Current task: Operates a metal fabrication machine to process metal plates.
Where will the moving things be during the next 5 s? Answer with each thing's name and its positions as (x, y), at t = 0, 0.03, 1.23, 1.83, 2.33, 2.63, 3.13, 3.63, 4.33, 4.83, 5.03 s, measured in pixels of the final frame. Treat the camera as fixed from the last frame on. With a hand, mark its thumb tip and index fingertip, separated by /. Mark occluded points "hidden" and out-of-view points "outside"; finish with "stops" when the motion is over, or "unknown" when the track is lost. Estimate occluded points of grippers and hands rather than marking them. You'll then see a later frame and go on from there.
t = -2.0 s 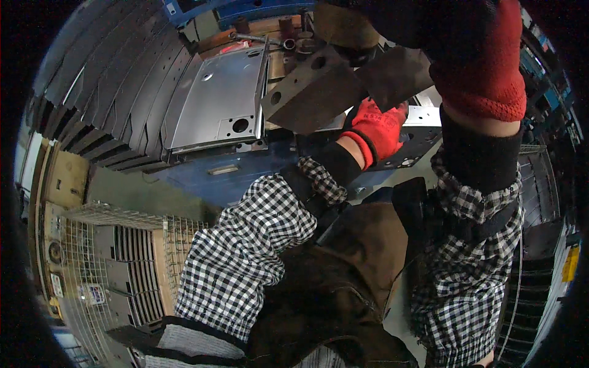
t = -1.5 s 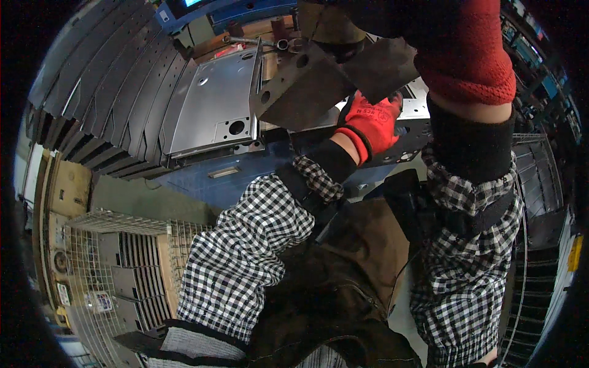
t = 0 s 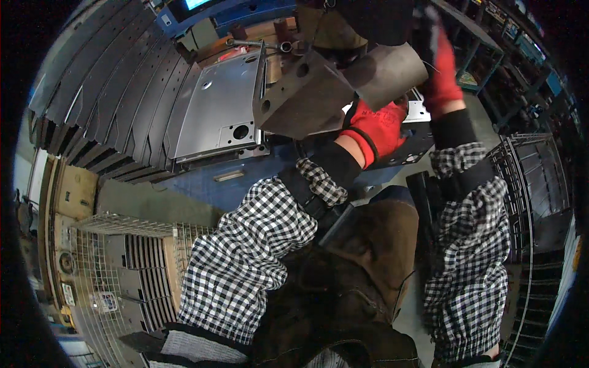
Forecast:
silver sheet-metal panel with holes: (391, 145) (393, 145) (390, 152) (390, 149) (386, 150) (391, 144) (395, 140) (396, 139) (386, 138) (383, 137) (382, 136)
tapping machine head with brass collar: (331, 26) (331, 26) (331, 26) (331, 26) (331, 26) (331, 26) (319, 20) (324, 23) outside outside outside
left hand: (401, 133)/(400, 101) (404, 135)/(402, 104) (399, 136)/(387, 117) (398, 134)/(387, 116) (399, 135)/(388, 115) (395, 132)/(396, 99) (395, 133)/(398, 99) (399, 134)/(400, 99) (391, 135)/(393, 100) (395, 133)/(387, 99) (394, 133)/(389, 96)
right hand: (422, 26)/(416, 12) (417, 40)/(415, 22) (373, 68)/(373, 53) (378, 75)/(371, 50) (380, 65)/(382, 52) outside unknown

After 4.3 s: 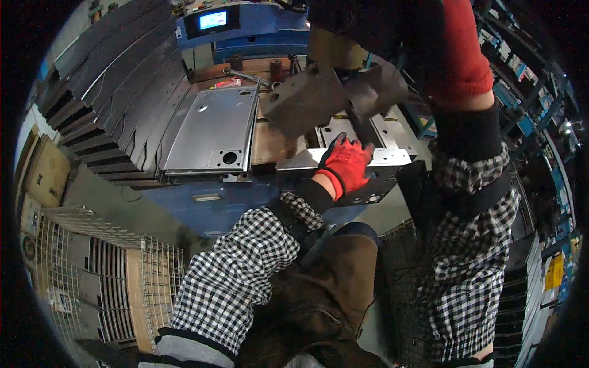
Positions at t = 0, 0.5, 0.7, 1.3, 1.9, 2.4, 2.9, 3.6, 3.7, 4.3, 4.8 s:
tapping machine head with brass collar: (338, 48) (399, 42) (424, 48) (423, 68) (420, 78) (414, 86) (415, 89) stops
right hand: outside outside (492, 4)/outside (503, 33)/(479, 15) (509, 48)/(486, 24) (501, 56)/(479, 32) (503, 61)/(483, 40) (507, 59)/(486, 40) (508, 58)/(486, 39) (511, 61)/(489, 39) (503, 60)/(485, 40)

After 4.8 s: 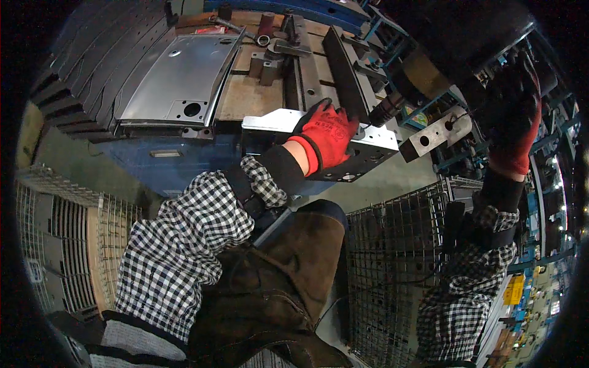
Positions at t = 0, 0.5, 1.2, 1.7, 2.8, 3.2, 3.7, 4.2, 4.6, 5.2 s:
tapping machine head with brass collar: (425, 74) (429, 72) (426, 72) (423, 70) (442, 97) stops
left hand: (347, 153)/(352, 118) (347, 153)/(356, 118) (347, 154)/(357, 119) (347, 154)/(356, 119) (346, 156)/(357, 121) (343, 158)/(356, 122) (342, 162)/(352, 125) (349, 161)/(359, 125) (342, 161)/(350, 122) (352, 162)/(366, 125)
right hand: (527, 81)/(512, 54) (494, 75)/(514, 50) (512, 85)/(524, 66) (519, 89)/(523, 68) (385, 133)/(385, 125) (388, 139)/(387, 128) (392, 137)/(388, 129) (395, 145)/(395, 133) (392, 136)/(389, 125) (398, 144)/(396, 132)

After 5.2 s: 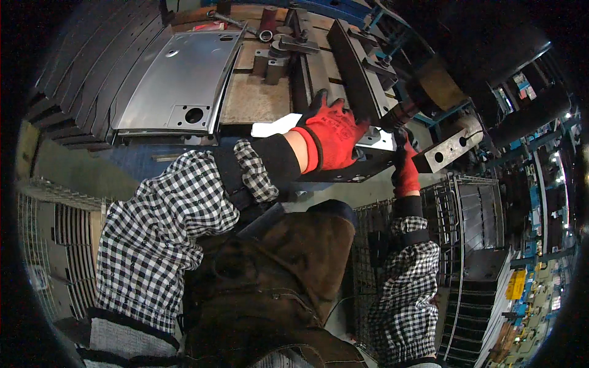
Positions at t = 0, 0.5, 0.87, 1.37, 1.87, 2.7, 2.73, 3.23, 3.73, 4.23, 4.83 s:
silver sheet-metal panel with holes: (329, 155) (325, 154) (323, 152) (321, 153) (322, 152) (328, 149) (327, 149) (329, 152) (334, 153) (335, 157) (309, 160)
tapping machine head with brass collar: (442, 85) (442, 85) (442, 85) (442, 85) (442, 85) (442, 85) (442, 85) (432, 70) (462, 25) (445, 23) (445, 23)
left hand: (350, 159)/(363, 120) (343, 157)/(355, 119) (343, 154)/(357, 115) (341, 155)/(357, 115) (340, 154)/(355, 115) (340, 156)/(357, 115) (338, 155)/(355, 115) (340, 154)/(355, 116) (343, 151)/(357, 113) (330, 151)/(347, 115) (245, 167)/(235, 112)
right hand: (400, 140)/(398, 128) (396, 131)/(390, 125) (396, 132)/(390, 126) (391, 136)/(391, 129) (391, 134)/(392, 127) (429, 142)/(425, 129) (439, 142)/(435, 128) (531, 114)/(531, 92) unknown

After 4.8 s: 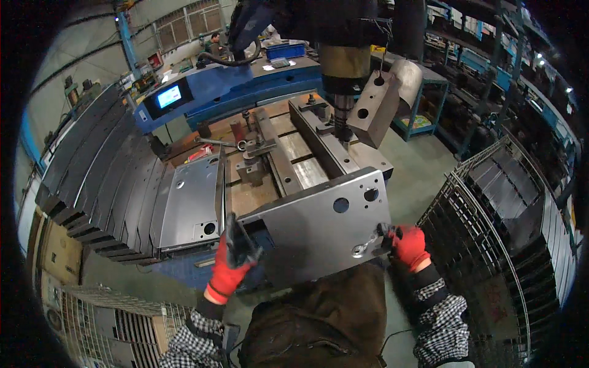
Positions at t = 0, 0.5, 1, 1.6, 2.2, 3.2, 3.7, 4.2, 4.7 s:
silver sheet-metal panel with holes: (313, 230) (310, 211) (309, 173) (303, 171) (301, 173) (306, 175) (301, 179) (292, 186) (293, 184)
left hand: (261, 255)/(239, 218) (225, 210)/(226, 193) (238, 164)/(241, 163) (310, 209)/(312, 166) (307, 200)/(306, 171) (307, 221)/(319, 170) (328, 215)/(323, 173) (325, 223)/(323, 170) (326, 222)/(324, 170)
right hand: (387, 234)/(392, 230) (385, 187)/(385, 188) (363, 147)/(371, 151) (369, 135)/(375, 126) (368, 158)/(363, 142) outside outside outside outside

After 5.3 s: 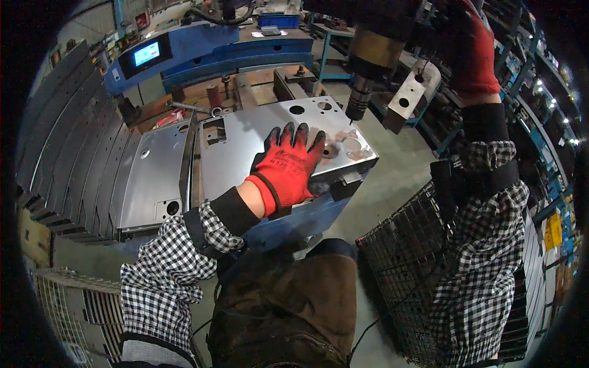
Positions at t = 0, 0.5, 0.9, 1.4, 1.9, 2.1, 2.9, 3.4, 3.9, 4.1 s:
right hand: (438, 9)/outside (439, 15)/outside (430, 21)/outside (425, 30)/(429, 11) (428, 30)/(430, 8) (425, 27)/(429, 8) (412, 28)/(420, 9) (423, 26)/(419, 1) (411, 29)/(419, 11) (413, 25)/(425, 16)

